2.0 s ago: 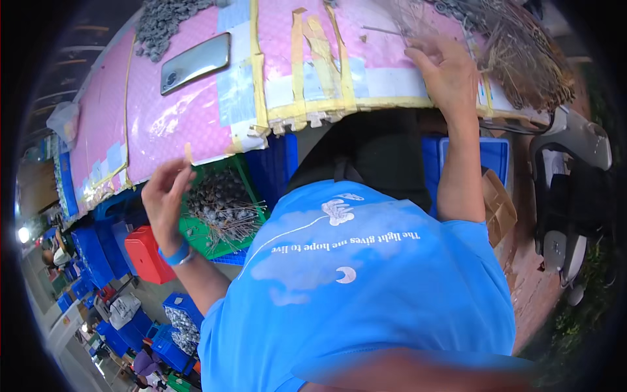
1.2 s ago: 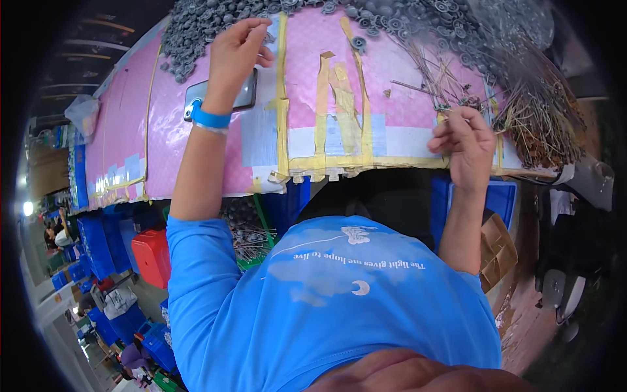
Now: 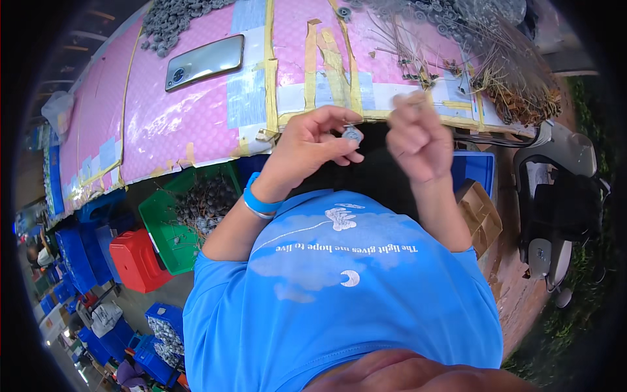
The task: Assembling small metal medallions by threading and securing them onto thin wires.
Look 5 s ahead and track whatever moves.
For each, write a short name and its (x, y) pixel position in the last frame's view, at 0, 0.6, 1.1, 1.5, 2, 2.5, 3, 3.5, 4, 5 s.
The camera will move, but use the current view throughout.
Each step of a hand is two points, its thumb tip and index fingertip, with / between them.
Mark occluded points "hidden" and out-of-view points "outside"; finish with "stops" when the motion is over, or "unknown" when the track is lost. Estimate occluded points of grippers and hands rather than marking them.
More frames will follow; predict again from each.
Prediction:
gray round medallion base: (353, 134) (336, 105) (345, 122) (356, 139) (357, 129) (324, 108) (334, 112) (329, 108) (333, 123) (354, 108)
thin wire lead with metal fitting: (423, 83) (367, 123) (369, 150) (373, 161) (383, 159) (374, 128) (366, 140) (365, 144) (363, 125) (359, 88)
gray domed medallion cap: hidden hidden hidden hidden hidden hidden (341, 29) (343, 97) (342, 119) (358, 103)
left hand: (349, 135)/(355, 115) (330, 108)/(335, 86) (334, 113)/(347, 101) (348, 130)/(359, 120) (354, 146)/(356, 112) (334, 124)/(328, 89) (342, 125)/(335, 95) (337, 122)/(328, 90) (338, 135)/(335, 109) (361, 132)/(356, 89)
right hand: (425, 110)/(412, 102) (366, 128)/(354, 123) (358, 124)/(353, 111) (367, 105)/(354, 109) (358, 104)/(346, 102) (381, 24)/(379, 20) (347, 30)/(346, 23) (349, 107)/(346, 87) (350, 131)/(345, 115) (367, 104)/(350, 89)

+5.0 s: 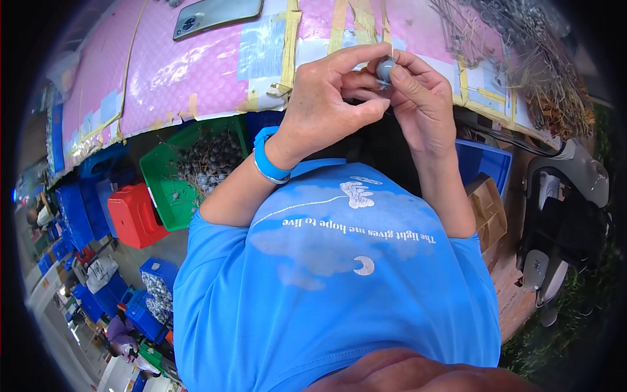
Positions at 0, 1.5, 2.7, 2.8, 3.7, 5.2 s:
gray round medallion base: hidden hidden (371, 87) (373, 88) (360, 61) (378, 82)
thin wire lead with metal fitting: hidden (452, 48) (406, 31) (379, 40) (374, 85) (395, 133)
left hand: (387, 102)/(387, 54) outside (374, 91)/(374, 64) (379, 98)/(380, 75) (354, 59)/(360, 44) (378, 105)/(381, 62)
right hand: (398, 72)/(381, 54) (462, 63)/(468, 58) (426, 55)/(413, 52) (407, 60)/(393, 58) (386, 90)/(379, 84) (379, 55)/(365, 51)

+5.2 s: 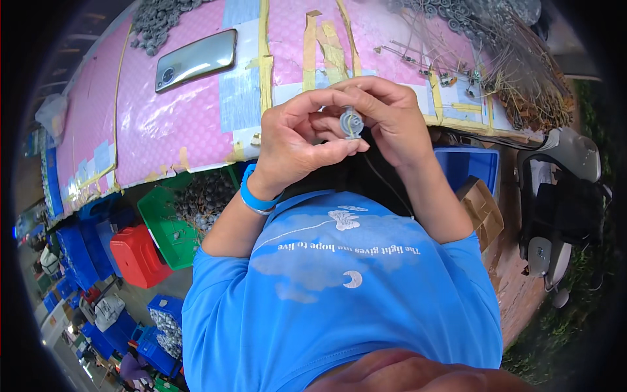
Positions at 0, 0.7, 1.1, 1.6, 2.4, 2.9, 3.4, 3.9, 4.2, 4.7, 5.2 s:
gray round medallion base: (352, 122) (346, 127) (341, 132) (339, 140) (325, 115) (336, 111) (366, 110) (335, 121) (324, 135) (197, 205) hidden
thin wire lead with metal fitting: (373, 169) (359, 167) (355, 181) (361, 193) (351, 162) (356, 149) (358, 163) (346, 157) (335, 172) (211, 195) hidden
gray domed medallion cap: hidden hidden (370, 15) (365, 7) (335, 112) (343, 108) (370, 105) (340, 118) (328, 132) (198, 203) hidden
left hand: (354, 145)/(352, 101) (346, 146)/(348, 110) (345, 154)/(345, 117) (344, 160)/(342, 121) (332, 133)/(322, 92) (334, 121)/(342, 93) (361, 128)/(365, 86) (335, 131)/(327, 115) (322, 150)/(314, 135) (198, 215)/(191, 202) (216, 68)/(210, 48)
right hand: (350, 94)/(336, 90) (369, 15)/(372, 5) (375, 23)/(370, 12) (369, 19)/(364, 3) (347, 123)/(340, 101) (355, 116)/(348, 102) (384, 108)/(357, 91) (380, 92)/(362, 85) (360, 98)/(346, 84) (374, 104)/(372, 88) (414, 91)/(424, 87)

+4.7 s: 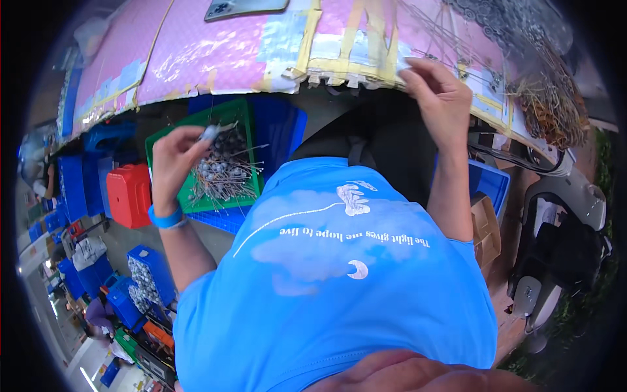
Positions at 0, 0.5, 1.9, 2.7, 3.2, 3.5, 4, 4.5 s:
gray round medallion base: hidden hidden (372, 57) (378, 84) (384, 94) (386, 88) (385, 78) (367, 78)
thin wire lead with metal fitting: hidden hidden (383, 70) (383, 111) (391, 131) (393, 120) (388, 126) (397, 87)
left hand: (206, 143)/(204, 130) (271, 11)/outside (364, 66)/(375, 45) (368, 71)/(382, 67) (377, 80)/(390, 78) (378, 77)/(389, 68) (383, 92)/(390, 62) (370, 92)/(370, 60)
right hand: (406, 75)/(407, 62) (444, 79)/(454, 78) (387, 74)/(382, 80) (388, 88)/(385, 72) (409, 65)/(396, 60) (404, 61)/(392, 57) (393, 60)/(381, 57) (491, 36)/(493, 32)

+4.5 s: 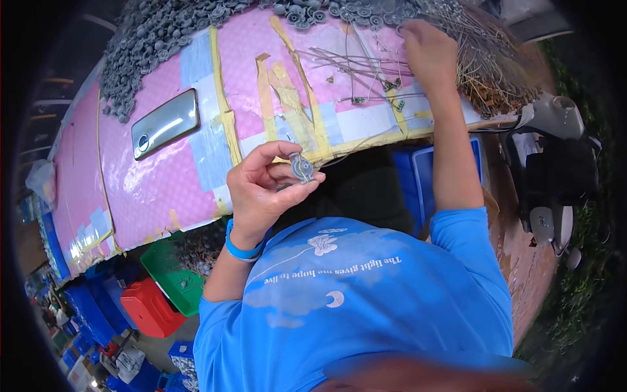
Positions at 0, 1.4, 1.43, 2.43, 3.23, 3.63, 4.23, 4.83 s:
gray round medallion base: (302, 169) (304, 181) (303, 181) (296, 170) (317, 159) (307, 169) (295, 210) (204, 249)
thin wire lead with metal fitting: (333, 162) (344, 182) (343, 182) hidden (324, 133) (334, 161) (293, 256) (230, 266)
gray domed medallion cap: hidden (391, 51) (389, 51) (305, 163) (320, 153) (310, 165) (297, 206) (204, 246)
left hand: (311, 182)/(297, 147) (315, 197)/(298, 164) (314, 195)/(297, 163) (303, 175)/(296, 154) (317, 180)/(309, 134) (305, 184)/(294, 162) (292, 221)/(284, 205) (206, 257)/(195, 244)
right hand: (404, 31)/(404, 24) (396, 50)/(392, 42) (395, 51)/(393, 43) (313, 171)/(306, 157) (331, 148)/(312, 131) (325, 174)/(311, 146) (313, 208)/(298, 196) (284, 188)/(267, 170)

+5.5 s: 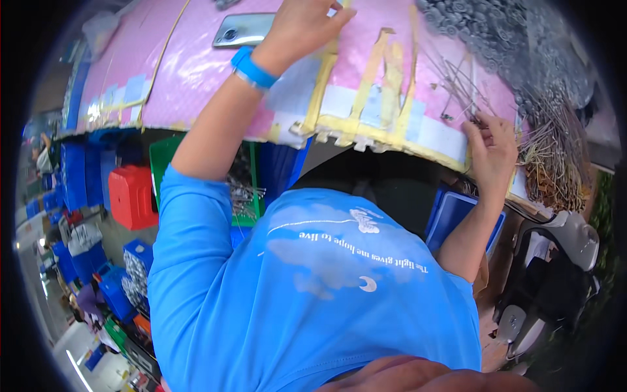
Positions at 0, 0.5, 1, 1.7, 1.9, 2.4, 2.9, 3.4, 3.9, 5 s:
gray round medallion base: hidden hidden (376, 32) (359, 123) (378, 125) (380, 129) (384, 154) (382, 161) (384, 152) (374, 150)
thin wire lead with metal fitting: hidden (453, 102) (437, 111) (444, 130) (433, 143) (401, 147) (402, 209) (388, 201) (413, 194) (400, 181)
left hand: (352, 8)/outside outside (378, 42)/(380, 25) (362, 127)/(373, 108) (375, 134)/(387, 110) (375, 128)/(385, 104) (378, 141)/(393, 132) (379, 151)/(392, 141) (383, 169)/(396, 133) (370, 166)/(381, 132)
right hand: (476, 126)/(482, 115) (478, 129)/(480, 120) (430, 120)/(440, 117) (432, 137)/(422, 129) (409, 149)/(400, 144) (383, 149)/(382, 149) (404, 138)/(395, 124) (404, 131)/(389, 122) (423, 109)/(415, 97) (483, 75)/(484, 70)

